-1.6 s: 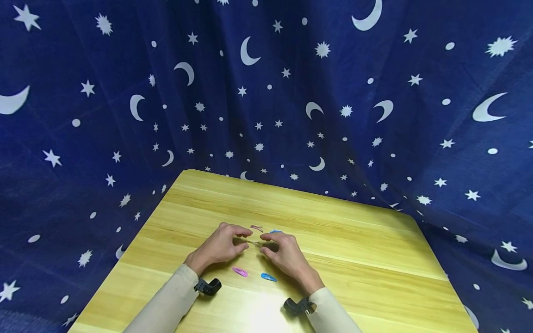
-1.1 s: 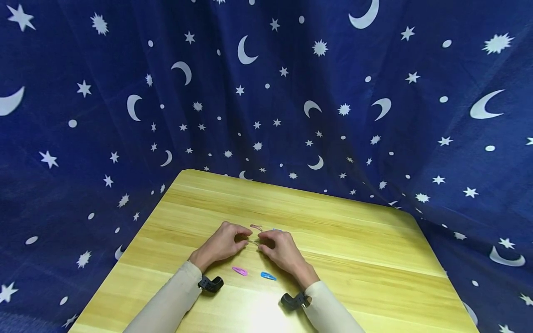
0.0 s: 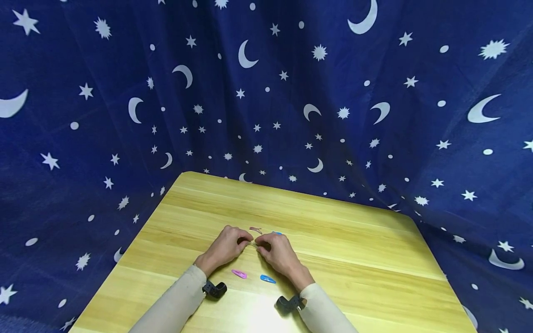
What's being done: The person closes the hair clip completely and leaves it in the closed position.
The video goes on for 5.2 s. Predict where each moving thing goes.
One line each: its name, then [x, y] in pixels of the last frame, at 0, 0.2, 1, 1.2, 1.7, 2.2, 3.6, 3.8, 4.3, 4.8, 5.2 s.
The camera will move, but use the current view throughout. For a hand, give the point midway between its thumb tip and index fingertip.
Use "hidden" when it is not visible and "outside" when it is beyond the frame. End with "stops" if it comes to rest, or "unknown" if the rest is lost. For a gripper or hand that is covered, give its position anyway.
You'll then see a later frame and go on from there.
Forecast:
white snap hair clip: [252, 243] [252, 243] [256, 240] [256, 239] [256, 239] [256, 239] [256, 242] [256, 242] [251, 245] [247, 250] [244, 255]
left hand: [256, 245] [256, 244] [259, 242] [259, 243] [258, 243] [258, 242] [259, 245] [258, 246] [254, 247] [248, 252] [246, 256]
right hand: [261, 248] [261, 249] [266, 243] [266, 243] [264, 244] [264, 245] [264, 247] [264, 247] [259, 250] [254, 254] [252, 259]

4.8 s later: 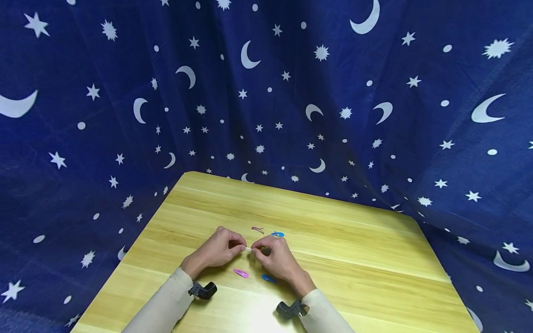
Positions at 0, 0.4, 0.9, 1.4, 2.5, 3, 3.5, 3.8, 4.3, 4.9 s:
white snap hair clip: [249, 249] [246, 254] [245, 257] [244, 258] [246, 259] [246, 259] hidden hidden hidden hidden
left hand: [250, 251] [248, 255] [247, 259] [246, 260] [255, 246] [265, 245] [271, 248] [273, 250] [277, 252] [278, 254]
right hand: [256, 253] [254, 259] [252, 262] [252, 263] [268, 250] [277, 248] [283, 250] [285, 252] [289, 255] [288, 259]

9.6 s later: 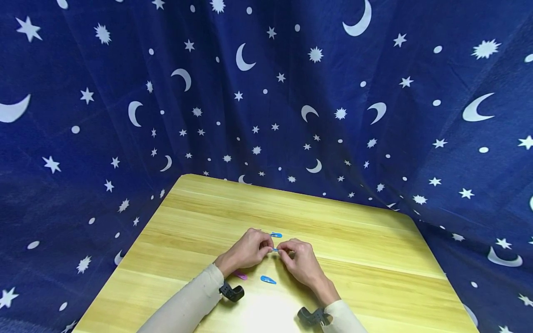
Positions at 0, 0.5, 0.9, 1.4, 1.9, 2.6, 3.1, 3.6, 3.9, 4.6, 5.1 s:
blue snap hair clip: [276, 250] [275, 249] [276, 249] [275, 249] [274, 249] [274, 248] [273, 249] [272, 253] [272, 255] [270, 259] [270, 262]
left hand: [278, 254] [277, 254] [277, 253] [277, 253] [276, 252] [275, 251] [275, 253] [275, 255] [275, 258] [272, 263] [273, 265]
right hand: [284, 254] [284, 254] [284, 254] [284, 253] [283, 253] [282, 252] [281, 254] [281, 257] [281, 260] [279, 265] [279, 266]

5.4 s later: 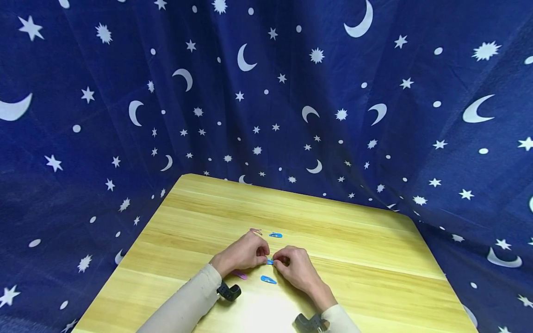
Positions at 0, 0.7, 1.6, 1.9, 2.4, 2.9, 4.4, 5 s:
left hand: [273, 262] [272, 247] [262, 235] [260, 232] [256, 230] [256, 229] [259, 232] [259, 234]
right hand: [280, 265] [279, 255] [278, 243] [278, 237] [275, 233] [270, 232] [263, 234] [262, 235]

